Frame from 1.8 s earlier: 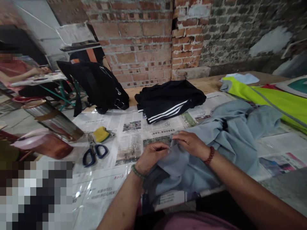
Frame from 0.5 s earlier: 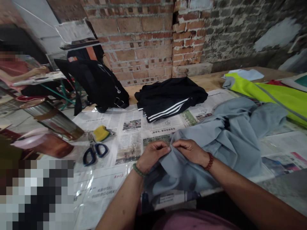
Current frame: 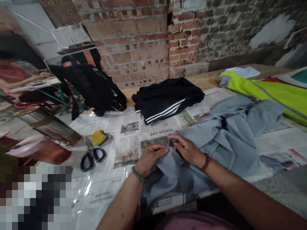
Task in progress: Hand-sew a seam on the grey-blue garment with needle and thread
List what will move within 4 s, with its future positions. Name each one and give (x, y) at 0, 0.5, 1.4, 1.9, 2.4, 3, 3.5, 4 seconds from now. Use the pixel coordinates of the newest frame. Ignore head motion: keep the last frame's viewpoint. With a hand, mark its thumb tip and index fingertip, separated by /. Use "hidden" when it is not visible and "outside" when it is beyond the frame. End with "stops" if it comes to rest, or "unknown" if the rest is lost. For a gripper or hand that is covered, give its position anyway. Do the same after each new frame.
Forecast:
grey-blue garment: (213, 144) (213, 144) (216, 144) (213, 144) (212, 144) (215, 137) (216, 136) (217, 135)
sewing needle with thread: (169, 141) (168, 149) (177, 132) (167, 130) (165, 139) (177, 127) stops
left hand: (169, 150)/(169, 151) (169, 150)/(169, 150) (172, 152)/(170, 154) (171, 153)/(170, 154) (169, 152)/(169, 150) (158, 144)/(156, 141) (157, 140)/(159, 135) unknown
right hand: (176, 144)/(169, 139) (170, 150)/(167, 151) (176, 137)/(175, 133) (173, 133)/(165, 134) (168, 140)/(164, 141) (182, 128)/(177, 126) stops

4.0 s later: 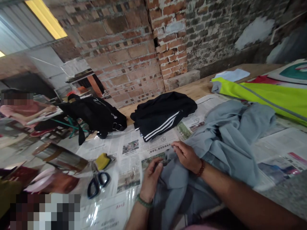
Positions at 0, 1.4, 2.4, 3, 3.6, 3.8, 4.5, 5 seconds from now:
grey-blue garment: (210, 152) (208, 162) (208, 162) (208, 156) (210, 159) (209, 159) (201, 172) (202, 172)
sewing needle with thread: (171, 146) (173, 179) (172, 177) (172, 152) (169, 159) (169, 159) (164, 142) (163, 145)
right hand: (176, 148)/(170, 146) (174, 178)/(175, 183) (173, 178)/(174, 182) (176, 155)/(174, 158) (168, 159)/(171, 162) (168, 154)/(172, 157) (165, 141)/(165, 141) (166, 146)/(163, 146)

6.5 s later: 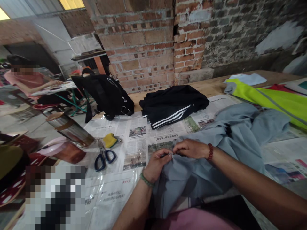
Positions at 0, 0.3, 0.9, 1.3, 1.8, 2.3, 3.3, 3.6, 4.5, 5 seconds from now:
grey-blue garment: (218, 144) (218, 147) (216, 150) (215, 151) (215, 151) (218, 151) (210, 160) (210, 161) (215, 152) (215, 152)
sewing needle with thread: (172, 153) (172, 151) (171, 152) (171, 151) (174, 145) (178, 137) (176, 124) (177, 127) (175, 155) (173, 153)
left hand: (173, 156)/(172, 155) (173, 155)/(172, 154) (171, 153)/(169, 150) (171, 154)/(169, 149) (171, 154)/(171, 152) (172, 156)/(171, 154) (169, 152)/(169, 152) (168, 150)/(167, 151) (167, 152)/(166, 151) (170, 154)/(171, 152)
right hand: (178, 152)/(174, 157) (176, 153)/(169, 151) (174, 158)/(171, 152) (175, 155)/(171, 151) (177, 146)/(174, 147) (185, 137)/(181, 138) (182, 123)/(178, 123) (183, 126)/(178, 126) (177, 156)/(175, 161) (176, 156)/(177, 163)

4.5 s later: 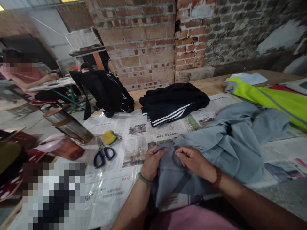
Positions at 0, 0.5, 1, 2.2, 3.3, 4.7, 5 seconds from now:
grey-blue garment: (216, 150) (215, 151) (215, 150) (219, 146) stops
sewing needle with thread: (175, 153) (173, 151) (175, 149) (180, 134) (171, 141) (170, 145) (172, 146)
left hand: (167, 150)/(166, 149) (170, 152)/(171, 150) (171, 154)/(174, 152) (172, 153)/(170, 154) (170, 152)/(168, 153) stops
right hand: (177, 154)/(175, 159) (176, 154)/(177, 160) (179, 150)/(177, 150) (180, 129)/(182, 132) (174, 140)/(170, 141) (176, 145)/(169, 150) (179, 149)/(170, 153)

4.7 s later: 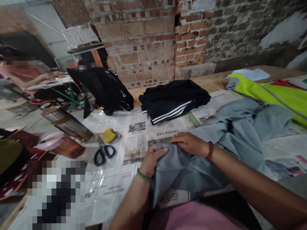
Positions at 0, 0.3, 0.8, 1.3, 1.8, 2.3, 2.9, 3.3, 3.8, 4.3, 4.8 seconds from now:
grey-blue garment: (217, 141) (217, 142) (217, 144) (216, 145) (217, 145) (216, 146) (216, 145) (216, 147) (209, 157) (207, 157) (215, 146)
sewing needle with thread: (170, 142) (171, 144) (172, 145) (172, 145) (176, 137) (170, 148) (171, 147) (171, 140) (174, 126) (179, 113) (172, 156)
left hand: (169, 150)/(167, 149) (169, 149)/(167, 149) (169, 149)/(165, 150) (170, 148)/(167, 151) (170, 148)/(166, 150) (170, 149)/(168, 148) (173, 151)/(171, 144) (172, 151)/(169, 141) (172, 152)/(171, 143) (172, 151)/(170, 143) (167, 149)/(165, 150)
right hand: (176, 143)/(169, 147) (179, 147)/(170, 151) (177, 149)/(171, 152) (176, 150)/(170, 153) (181, 141)/(176, 139) (172, 152)/(170, 149) (174, 145)/(174, 148) (174, 135)/(175, 139) (175, 125)/(176, 125) (181, 112)/(181, 113) (174, 155)/(173, 158)

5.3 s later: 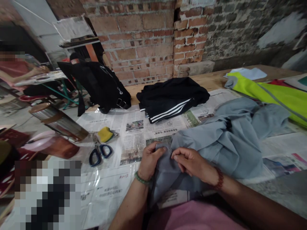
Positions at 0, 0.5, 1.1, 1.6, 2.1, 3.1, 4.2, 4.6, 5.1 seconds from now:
grey-blue garment: (216, 146) (216, 146) (216, 147) (217, 145) (217, 145) (206, 157) (217, 143) stops
sewing needle with thread: (171, 157) (170, 155) (175, 151) (173, 146) (177, 134) (176, 112) (171, 144) (170, 144) (169, 141)
left hand: (166, 149)/(165, 150) (167, 151)/(169, 147) (170, 154)/(178, 152) (171, 155)/(179, 153) (172, 151)/(170, 150) (167, 147)/(167, 146) (167, 147)/(165, 146) (167, 148)/(166, 149) (168, 148)/(166, 148)
right hand: (174, 157)/(172, 161) (173, 156)/(172, 161) (175, 152)/(175, 153) (173, 147)/(172, 147) (177, 131)/(180, 135) (177, 111)/(178, 111) (175, 148)/(169, 150) (174, 149)/(168, 152) (176, 145)/(170, 142)

